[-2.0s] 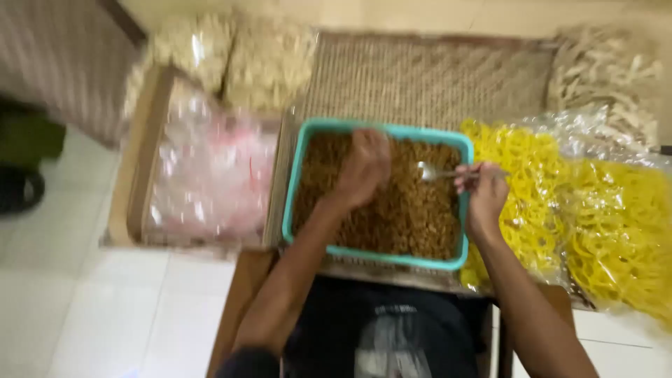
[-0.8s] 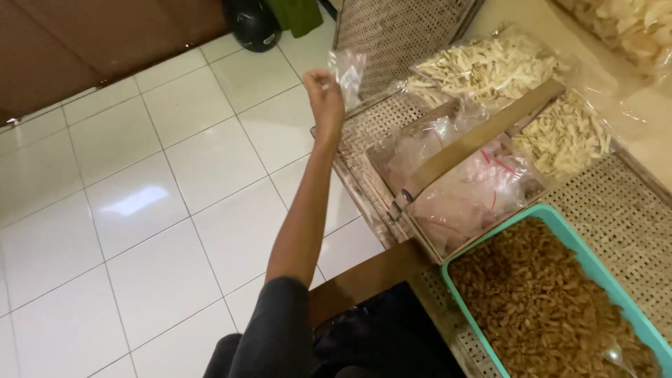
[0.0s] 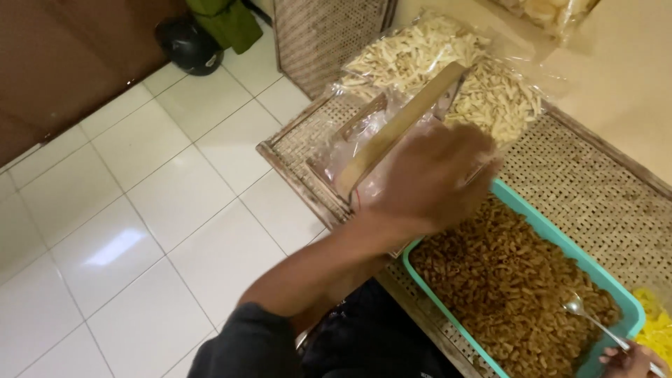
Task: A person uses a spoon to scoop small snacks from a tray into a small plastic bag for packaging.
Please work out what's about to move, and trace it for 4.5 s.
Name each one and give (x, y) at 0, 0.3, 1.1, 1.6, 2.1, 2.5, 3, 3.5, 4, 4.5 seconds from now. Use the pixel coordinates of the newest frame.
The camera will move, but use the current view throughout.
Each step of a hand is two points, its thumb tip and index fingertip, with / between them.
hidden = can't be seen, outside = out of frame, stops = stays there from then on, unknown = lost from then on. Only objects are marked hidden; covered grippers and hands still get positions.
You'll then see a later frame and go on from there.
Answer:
metal spoon: (603, 329) (602, 327) (605, 341) (600, 323) (594, 309) (605, 316) stops
small clear zip bag: hidden hidden (566, 228) (595, 341) (580, 346) (567, 344) (558, 334) (564, 327) (576, 325) (569, 319)
left hand: (481, 154)/(483, 140) (442, 171)/(426, 148) (549, 253)/(564, 229) (583, 335)/(609, 332) (573, 331)/(614, 337) (557, 322)/(603, 342) (558, 315)/(594, 335) (571, 323)/(569, 320) (569, 335)/(563, 335) (571, 341)/(566, 341)
right hand: (645, 340)/(640, 343) (642, 337)/(623, 340) (616, 340)/(607, 332) (640, 346)/(646, 348) (613, 344)/(622, 345) (581, 346)/(565, 347) (570, 368)/(553, 335) (565, 334)/(556, 324) (575, 342)/(572, 344) (569, 338)/(567, 346)

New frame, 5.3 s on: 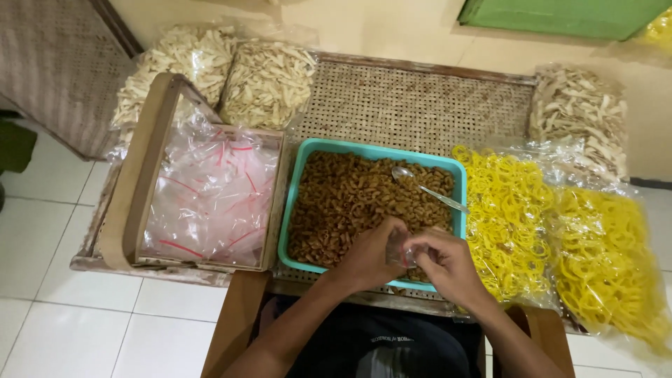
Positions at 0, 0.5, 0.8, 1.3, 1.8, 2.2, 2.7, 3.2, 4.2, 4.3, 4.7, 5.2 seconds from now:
metal spoon: (428, 190) (428, 190) (428, 190) (428, 190) (428, 190) (433, 193) (430, 184) (449, 193) (467, 191) (463, 191) (453, 196) (456, 203)
small clear zip bag: (399, 250) (390, 249) (404, 273) (402, 259) (392, 221) (371, 207) (375, 207) stops
left hand: (407, 265)/(407, 234) (396, 245)/(386, 243) (406, 251)/(399, 254) (405, 271)/(399, 255) (406, 234)/(395, 203) (389, 213)/(380, 194) (397, 215)/(385, 198) (394, 220)/(377, 210) stops
right hand: (416, 252)/(404, 251) (395, 265)/(385, 255) (403, 287)/(398, 307) (388, 293)/(383, 280) (449, 211)/(462, 192) (453, 213)/(455, 203) (453, 199)/(446, 189) (478, 201)/(463, 198) (498, 207)/(484, 204) (495, 199)/(479, 198) (491, 199)/(474, 199) (492, 214)/(477, 217)

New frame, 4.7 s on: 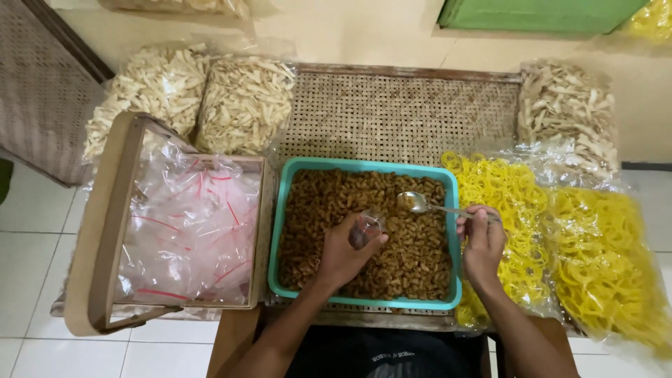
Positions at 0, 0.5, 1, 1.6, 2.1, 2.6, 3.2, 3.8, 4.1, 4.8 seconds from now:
metal spoon: (446, 210) (449, 221) (445, 211) (448, 210) (446, 209) (445, 209) (439, 212) (442, 209) (436, 221) (435, 212)
right hand: (486, 210)/(469, 211) (488, 228)/(472, 231) (476, 211)/(462, 212) (490, 215)/(474, 214) (475, 215)/(462, 213) (481, 213)/(467, 212) (470, 224)/(458, 222) (477, 215)/(464, 213) (473, 233)/(462, 231) (467, 215)/(453, 214)

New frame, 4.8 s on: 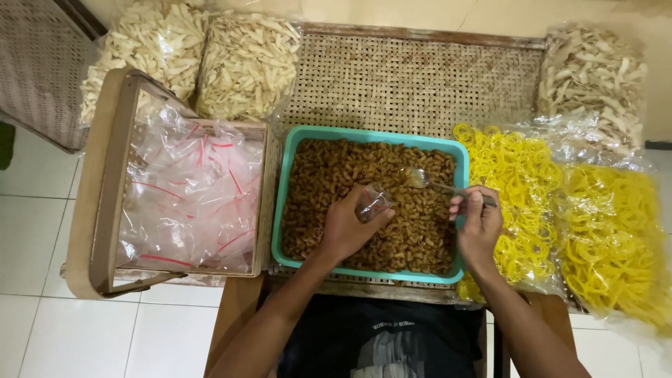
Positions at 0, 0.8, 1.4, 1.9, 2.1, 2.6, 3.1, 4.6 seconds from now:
metal spoon: (447, 188) (453, 192) (442, 203) (451, 188) (455, 186) (435, 211) (443, 189) (455, 188)
right hand: (479, 193)/(465, 191) (488, 193)/(473, 194) (472, 218)/(460, 216) (480, 194)/(467, 191) (489, 195)/(475, 191) (465, 228)/(454, 224) (473, 194)/(461, 191) (490, 195)/(477, 194)

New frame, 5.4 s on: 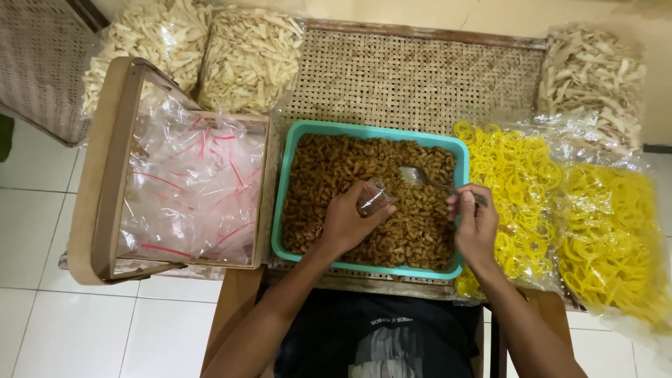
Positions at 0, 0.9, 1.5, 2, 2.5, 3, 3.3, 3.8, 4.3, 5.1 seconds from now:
metal spoon: (443, 187) (441, 196) (449, 184) (438, 209) (442, 186) (456, 185) (453, 187) (448, 198) (443, 188) (446, 196)
right hand: (470, 191)/(460, 189) (470, 214)/(460, 211) (478, 192)/(467, 189) (469, 219)/(459, 221) (470, 190)/(457, 190) (487, 191)/(475, 190) (486, 191)/(474, 191) (483, 212)/(472, 210) (467, 192)/(456, 191) (479, 207)/(469, 207)

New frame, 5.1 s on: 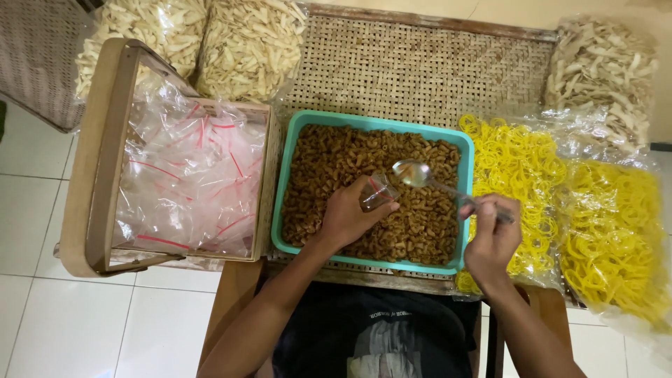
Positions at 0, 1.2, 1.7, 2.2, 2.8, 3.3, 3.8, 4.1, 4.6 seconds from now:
metal spoon: (452, 191) (457, 181) (459, 185) (448, 176) (449, 171) (454, 176) (474, 172) (444, 203) (448, 178)
left hand: (395, 206)/(380, 196) (396, 206)/(380, 193) (396, 206)/(381, 195) (393, 206)/(382, 191) (386, 200)/(378, 197) (393, 200)/(379, 188) (398, 203)/(382, 195) (400, 210)/(381, 188) (386, 188)/(380, 177)
right hand: (485, 203)/(475, 203) (494, 189)/(482, 189) (494, 203)/(481, 198) (483, 183)/(468, 181) (480, 177)/(466, 172) (491, 174)/(473, 175) (519, 176)/(502, 175) (481, 204)/(468, 201) (480, 181)/(469, 180)

